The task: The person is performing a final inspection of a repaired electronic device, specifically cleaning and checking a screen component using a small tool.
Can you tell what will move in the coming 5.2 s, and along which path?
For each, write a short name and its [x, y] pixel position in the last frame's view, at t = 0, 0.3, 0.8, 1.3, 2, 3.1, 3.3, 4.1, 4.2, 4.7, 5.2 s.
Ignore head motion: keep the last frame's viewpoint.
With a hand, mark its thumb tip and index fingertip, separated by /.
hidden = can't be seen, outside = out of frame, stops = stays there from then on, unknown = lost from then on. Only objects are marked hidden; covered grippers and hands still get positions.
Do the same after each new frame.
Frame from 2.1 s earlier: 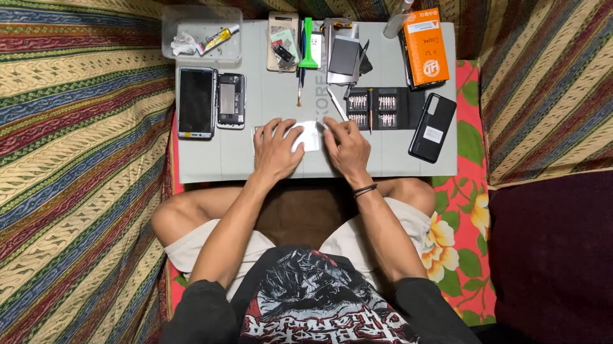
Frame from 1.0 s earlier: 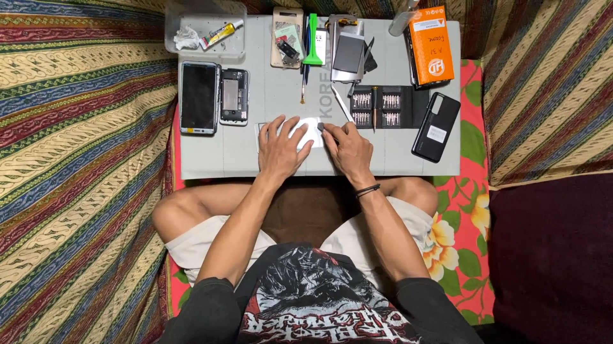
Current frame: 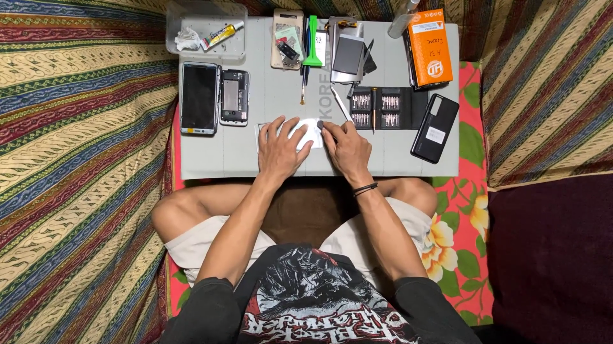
thin flat metal pry blade: [322, 126] [322, 126] [322, 125] [322, 125] [321, 124] [321, 124] [321, 124] [322, 123] [321, 123] [336, 118] [338, 117]
left hand: [312, 141]/[306, 128] [312, 141]/[306, 128] [312, 141]/[306, 128] [312, 141]/[306, 127] [312, 141]/[306, 128] [312, 141]/[307, 128] [313, 140]/[307, 127] [312, 141]/[307, 127] [312, 141]/[307, 128] [310, 139]/[306, 129] [317, 133]/[318, 121]
right hand: [324, 130]/[325, 126] [323, 131]/[325, 126] [324, 130]/[325, 125] [324, 130]/[326, 126] [322, 129]/[325, 124] [322, 130]/[324, 124] [322, 130]/[325, 124] [323, 129]/[325, 123] [323, 128]/[325, 122] [337, 125]/[337, 115] [337, 124]/[338, 115]

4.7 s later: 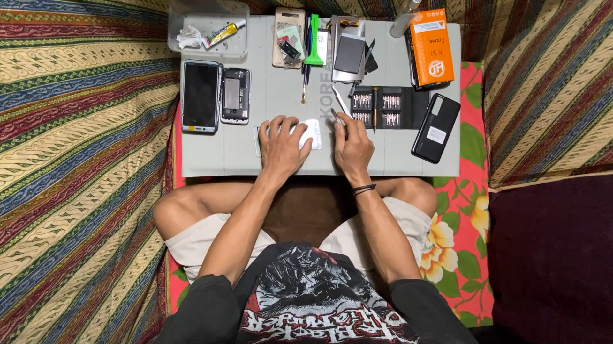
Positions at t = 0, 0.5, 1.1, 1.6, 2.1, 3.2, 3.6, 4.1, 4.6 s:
clear glass screen panel with black border: [289, 138] [289, 136] [289, 136] [289, 136] [289, 136] [289, 139] [304, 157] [312, 181] [309, 189]
thin flat metal pry blade: [336, 117] [338, 116] [342, 120] [344, 122] [344, 123] [343, 125] [374, 108] [365, 141] [364, 142]
left hand: [310, 138]/[306, 128] [317, 132]/[318, 120] [313, 123]/[310, 110] [318, 121]/[316, 109] [290, 86]/[283, 94] [302, 154]/[298, 124] [315, 140]/[318, 138] [331, 173]/[328, 169] [330, 177]/[330, 176]
right hand: [337, 124]/[338, 114] [337, 123]/[338, 114] [340, 122]/[339, 114] [341, 123]/[340, 114] [340, 122]/[340, 114] [337, 123]/[340, 114] [372, 117]/[357, 114] [339, 151]/[341, 145] [346, 157]/[343, 152]

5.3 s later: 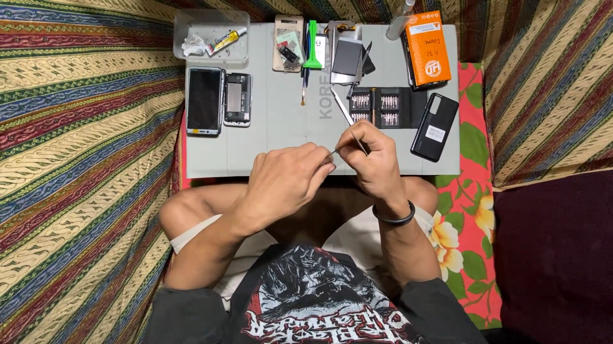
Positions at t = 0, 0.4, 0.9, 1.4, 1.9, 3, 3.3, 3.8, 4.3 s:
clear glass screen panel with black border: [321, 172] [322, 170] [322, 170] [323, 170] [300, 181] [330, 188] [333, 170] [334, 136] [328, 144]
thin flat metal pry blade: [360, 144] [359, 144] [359, 143] [359, 142] [353, 137] [367, 145] [380, 122] [378, 95] [371, 131]
left hand: [329, 166]/[320, 167] [327, 164]/[319, 166] [328, 163]/[318, 167] [327, 162]/[318, 166] [320, 168]/[315, 152] [310, 145]/[320, 147] [292, 127]/[294, 145] [318, 141]/[322, 130] [313, 149]/[318, 117]
right hand: [340, 150]/[340, 149] [339, 151]/[337, 150] [339, 150]/[339, 148] [339, 149]/[338, 148] [342, 149]/[337, 147] [342, 148]/[341, 151] [365, 122]/[361, 127] [371, 105]/[362, 101] [354, 134]/[354, 130]

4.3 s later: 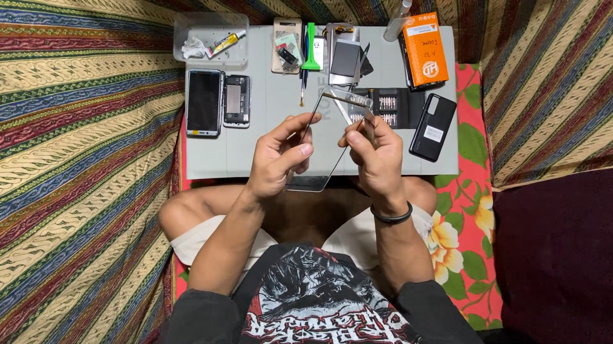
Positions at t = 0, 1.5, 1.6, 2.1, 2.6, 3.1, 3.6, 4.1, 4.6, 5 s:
clear glass screen panel with black border: [326, 143] [325, 152] [325, 152] [325, 153] [325, 153] [326, 152] [326, 153] [337, 145] [343, 139] [333, 130]
thin flat metal pry blade: [369, 131] [368, 137] [368, 136] [368, 137] [368, 136] [367, 136] [368, 134] [383, 127] [388, 123] [378, 107]
left hand: [311, 149]/[316, 117] [313, 151]/[307, 130] [314, 152]/[307, 131] [314, 153]/[307, 133] [315, 152]/[308, 132] [313, 149]/[308, 132] [314, 147]/[312, 128] [303, 126]/[296, 118] [231, 83]/[240, 100] [318, 143]/[321, 125]
right hand: [352, 134]/[352, 130] [349, 139]/[350, 138] [350, 140]/[350, 137] [349, 140]/[350, 138] [349, 140]/[350, 138] [349, 140]/[350, 137] [349, 140]/[350, 137] [364, 130]/[362, 127] [370, 126]/[368, 124] [361, 112]/[360, 113]

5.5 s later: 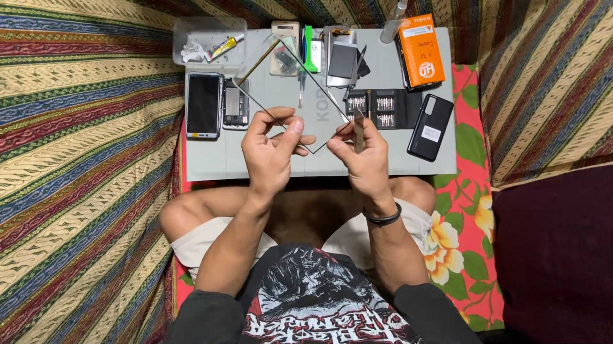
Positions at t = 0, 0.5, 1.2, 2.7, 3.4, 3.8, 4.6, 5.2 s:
clear glass screen panel with black border: [293, 97] [293, 101] [290, 97] [331, 149] [330, 159] [327, 160] [327, 158] [301, 160]
thin flat metal pry blade: [359, 131] [371, 124] [344, 141] [400, 113] [399, 112] [382, 119] [377, 123] [343, 142]
left hand: [298, 123]/[291, 110] [296, 126]/[289, 117] [295, 122]/[284, 112] [312, 158]/[318, 147] [316, 163]/[323, 156] [318, 156]/[324, 151] [285, 139]/[289, 135] [306, 137]/[301, 125]
right hand: [328, 141]/[341, 130] [355, 126]/[338, 137] [310, 159]/[325, 134] [372, 116]/[369, 112] [377, 115]/[365, 123] [363, 121]/[356, 125] [352, 124]/[348, 124] [351, 137]/[341, 126]

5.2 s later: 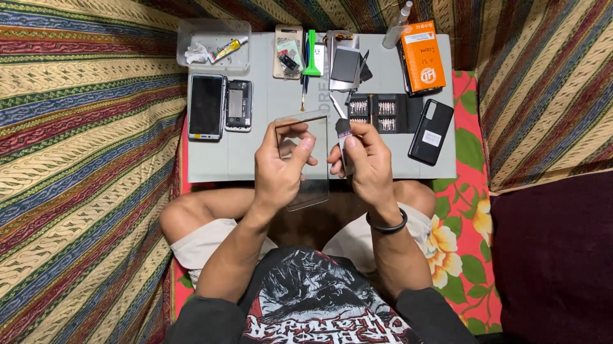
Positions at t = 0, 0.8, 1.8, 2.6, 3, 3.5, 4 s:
left hand: [309, 137]/[304, 125] [309, 145]/[305, 134] [314, 150]/[310, 140] stops
right hand: [353, 138]/[343, 127] [344, 142]/[338, 134] [345, 143]/[343, 139] stops

